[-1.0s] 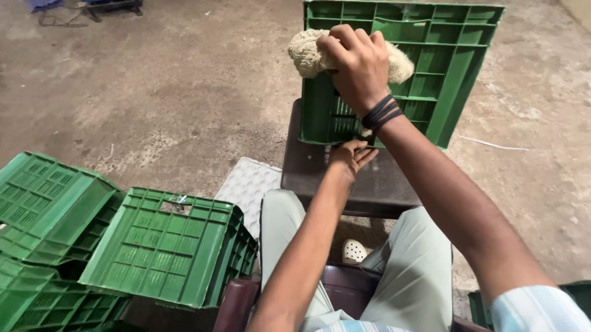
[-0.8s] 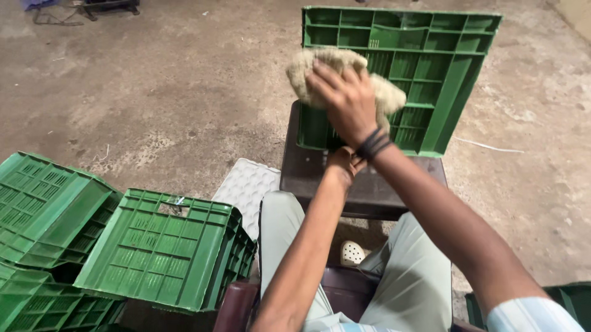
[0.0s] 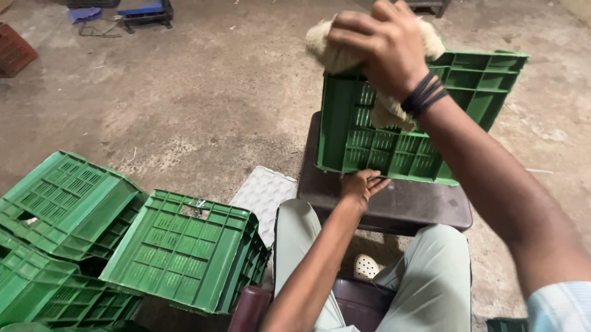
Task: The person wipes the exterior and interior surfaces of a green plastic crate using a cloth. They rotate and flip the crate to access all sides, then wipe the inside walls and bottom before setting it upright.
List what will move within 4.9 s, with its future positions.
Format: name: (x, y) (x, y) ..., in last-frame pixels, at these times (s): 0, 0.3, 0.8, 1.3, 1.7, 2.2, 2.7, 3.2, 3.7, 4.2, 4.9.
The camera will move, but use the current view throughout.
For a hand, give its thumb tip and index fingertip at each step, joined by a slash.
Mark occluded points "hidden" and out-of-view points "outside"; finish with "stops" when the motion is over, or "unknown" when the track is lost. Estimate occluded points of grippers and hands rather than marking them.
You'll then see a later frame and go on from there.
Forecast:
green plastic crate: (416, 115) (410, 104) (404, 109) (404, 109) (408, 112) (408, 117) (395, 113) (398, 113) (402, 121) (397, 120) (404, 117)
beige cloth rag: (374, 51) (397, 75) (479, 68) (425, 54) (474, 74) (462, 87) (489, 89) (491, 105) (449, 168) (502, 95) (453, 145)
left hand: (374, 170)/(373, 168) (373, 167)/(373, 164) (378, 172)/(378, 171) (375, 173)/(374, 170) (378, 180)/(379, 179) (380, 183)/(381, 178) (380, 182)/(379, 179) (380, 185)/(380, 181) (380, 189)/(379, 186) stops
right hand: (350, 45)/(335, 39) (389, 100)/(365, 88) (468, 94)/(466, 51) (420, 75)/(411, 62) (459, 100)/(457, 81) (457, 93)/(447, 87) (468, 123)/(468, 106) (496, 111)/(496, 91) (435, 195)/(439, 170) (526, 96)/(534, 70) (466, 137)/(481, 124)

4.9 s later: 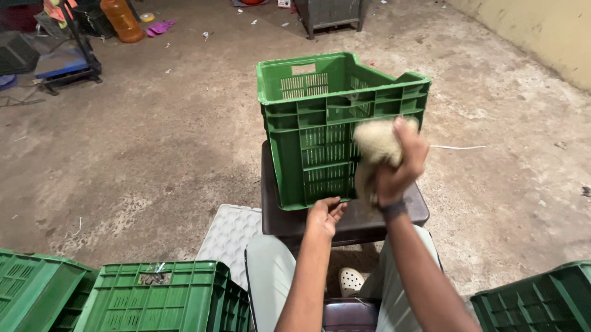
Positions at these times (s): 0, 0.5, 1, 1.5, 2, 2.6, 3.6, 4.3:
beige cloth rag: (380, 152) (313, 152) (314, 122) (314, 167) (312, 132) (313, 150) (457, 170) (378, 148)
left hand: (335, 199)/(336, 199) (314, 174)/(323, 166) (332, 180)/(338, 179) (325, 185)/(325, 168) (327, 187)/(333, 180) (331, 186)/(326, 180) (350, 214)/(348, 209) (337, 218)/(339, 216)
right hand: (389, 142)/(397, 129) (311, 179)/(297, 160) (324, 123)/(314, 102) (307, 189)/(298, 172) (294, 134)/(289, 124) (298, 153)/(287, 145) (469, 160)/(456, 139) (387, 146)/(376, 122)

